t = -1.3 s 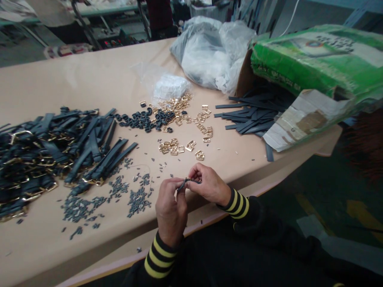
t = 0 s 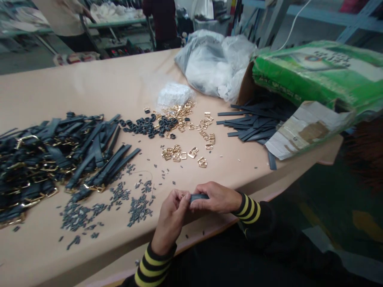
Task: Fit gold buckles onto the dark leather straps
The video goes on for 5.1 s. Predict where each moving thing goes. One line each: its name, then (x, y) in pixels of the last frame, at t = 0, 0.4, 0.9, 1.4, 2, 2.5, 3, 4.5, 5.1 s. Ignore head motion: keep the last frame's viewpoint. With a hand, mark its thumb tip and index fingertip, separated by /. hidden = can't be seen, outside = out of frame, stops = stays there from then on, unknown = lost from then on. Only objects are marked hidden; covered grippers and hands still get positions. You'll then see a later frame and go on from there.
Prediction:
dark leather strap: (199, 197) (190, 189) (184, 174) (187, 171) (195, 175) (196, 174) (202, 175) (186, 190) (177, 169)
gold buckle: (181, 192) (178, 192) (167, 184) (167, 188) (175, 194) (180, 194) (177, 196) (172, 192) (153, 179)
small dark leather loop: hidden hidden hidden (186, 177) (191, 186) (189, 188) hidden (185, 192) (165, 177)
left hand: (191, 196)/(186, 203) (186, 194)/(185, 197) (175, 181)/(177, 189) (175, 183)/(176, 189) (183, 191)/(183, 197) (187, 192)/(189, 198) (186, 194)/(185, 201) (184, 190)/(180, 198) (158, 178)/(161, 178)
right hand: (191, 208)/(197, 206) (188, 200)/(191, 197) (172, 135)/(171, 137) (186, 177)/(186, 177) (191, 185)/(188, 186) (189, 191)/(188, 188) (188, 194)/(183, 196) (187, 194)/(195, 199) (202, 163)/(203, 163)

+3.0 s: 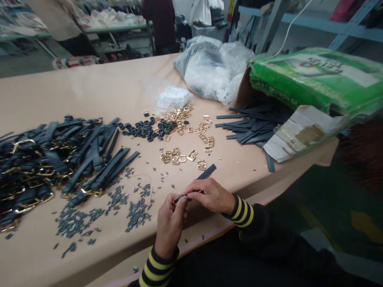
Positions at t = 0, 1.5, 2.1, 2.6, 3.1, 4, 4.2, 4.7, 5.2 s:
dark leather strap: (201, 179) (188, 195) (179, 175) (117, 168) (123, 172) stops
gold buckle: (176, 200) (171, 196) (152, 182) hidden hidden hidden hidden hidden hidden
dark leather strap: hidden hidden (233, 134) (237, 141) (226, 148) (200, 201) (194, 205) (208, 181) (198, 203)
small dark leather loop: hidden (184, 195) (164, 180) hidden hidden hidden hidden hidden hidden
left hand: (186, 198)/(185, 205) (183, 194)/(180, 201) (157, 182)/(160, 182) (98, 173)/(96, 173) (102, 179)/(103, 178) (180, 193)/(177, 203) (178, 187)/(182, 190) (187, 197)/(185, 204) (186, 193)/(183, 206)
right hand: (188, 197)/(182, 200) (186, 198)/(195, 203) (202, 166)/(202, 166) (244, 138)/(241, 138) (225, 149)/(222, 150) (203, 205)/(205, 206) (196, 203)/(199, 204) (207, 193)/(211, 200) (193, 201)/(197, 203)

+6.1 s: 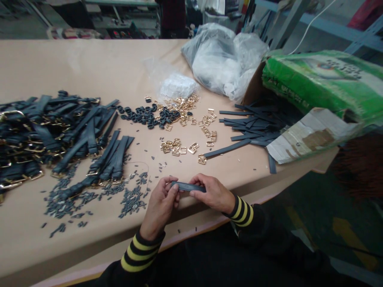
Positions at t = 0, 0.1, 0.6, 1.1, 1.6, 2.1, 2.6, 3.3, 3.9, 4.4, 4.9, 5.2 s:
dark leather strap: (193, 187) (193, 187) (202, 200) (202, 199) (189, 193) (193, 187) (205, 169) (192, 165) (193, 178) (192, 183) (194, 181) (194, 175)
small dark leather loop: hidden hidden hidden hidden hidden hidden hidden (166, 155) (185, 180) (185, 180) (190, 181) (190, 176)
left hand: (180, 185)/(177, 181) (180, 184)/(177, 180) (177, 179)/(175, 173) (180, 177)/(177, 170) (183, 181)/(181, 180) (187, 189)/(189, 194) (164, 157)/(166, 158) (165, 154)/(163, 155) (187, 186)/(183, 184) (185, 182)/(184, 182) (188, 180)/(186, 177) (188, 176)/(185, 177)
right hand: (192, 194)/(190, 188) (192, 195)/(190, 188) (194, 184)/(186, 188) (192, 187)/(184, 185) (187, 193)/(188, 196) (186, 188)/(190, 191) (197, 170)/(195, 173) (191, 171)/(192, 177) (194, 181)/(196, 188) (194, 186)/(198, 194) (193, 183)/(191, 189) (193, 179)/(191, 183)

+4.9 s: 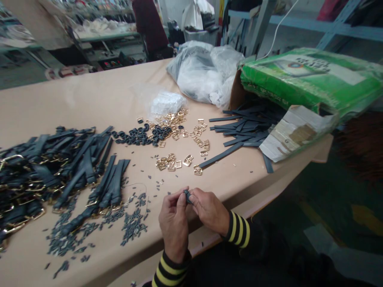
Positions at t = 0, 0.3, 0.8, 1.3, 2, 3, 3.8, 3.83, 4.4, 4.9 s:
dark leather strap: (188, 196) (188, 190) (183, 188) (192, 175) (190, 181) (192, 186) (190, 189) (190, 189) (189, 190) (189, 207)
gold buckle: hidden hidden hidden hidden (180, 188) (183, 194) (181, 195) (182, 196) (179, 193) (178, 196)
left hand: (184, 195)/(183, 192) (184, 191)/(182, 192) (190, 189)/(187, 187) (177, 175)/(179, 171) (184, 184)/(183, 181) (184, 194)/(183, 195) (182, 196)/(179, 196) (182, 196)/(179, 195) (177, 194)/(176, 193) (177, 194)/(174, 196)
right hand: (190, 197)/(190, 203) (190, 193)/(190, 197) (187, 185)/(188, 182) (195, 179)/(196, 182) (184, 190)/(182, 186) (185, 201)/(185, 199) (185, 203)/(185, 204) (185, 202)/(186, 204) (193, 195)/(193, 195) (196, 212)/(193, 210)

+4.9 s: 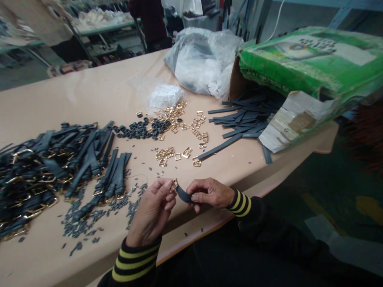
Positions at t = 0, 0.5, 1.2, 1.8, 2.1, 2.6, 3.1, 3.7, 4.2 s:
dark leather strap: (185, 195) (186, 191) (179, 188) (180, 197) (181, 192) (178, 193) (177, 194) (185, 193) (193, 203)
gold buckle: (175, 186) (177, 189) (185, 195) (186, 195) (187, 195) (188, 195) (188, 194) (187, 196) (186, 197)
left hand: (173, 184)/(171, 186) (177, 186)/(174, 186) (187, 191)/(184, 191) (191, 197)/(192, 198) (186, 194)/(188, 191) (178, 191)/(180, 192) (185, 192)/(181, 192) (180, 195)/(187, 191) (190, 201)/(186, 202)
right hand: (192, 200)/(189, 199) (191, 192)/(191, 191) (190, 194)/(184, 193) (186, 201)/(185, 202) (186, 196)/(187, 196) (188, 193)/(187, 195) (188, 197)/(191, 189) (189, 193)/(194, 187) (191, 199)/(192, 197)

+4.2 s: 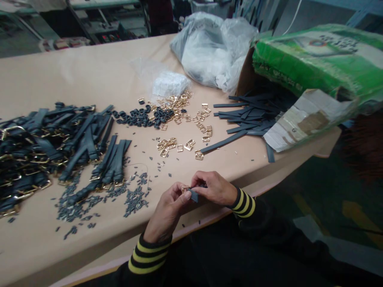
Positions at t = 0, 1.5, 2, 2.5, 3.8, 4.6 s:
dark leather strap: (194, 195) hidden (182, 164) (177, 170) stops
gold buckle: (187, 189) hidden (160, 177) (151, 186) (159, 194) (160, 191)
small dark leather loop: hidden hidden hidden (148, 153) (176, 181) (172, 186)
pile of dark leather loops: (144, 117) (141, 119) (155, 133) (165, 129) stops
right hand: (192, 190)/(193, 189) (99, 118)/(99, 116) (143, 132)/(141, 133) (153, 149)/(153, 150) (177, 186)/(180, 187) (172, 189)/(171, 184)

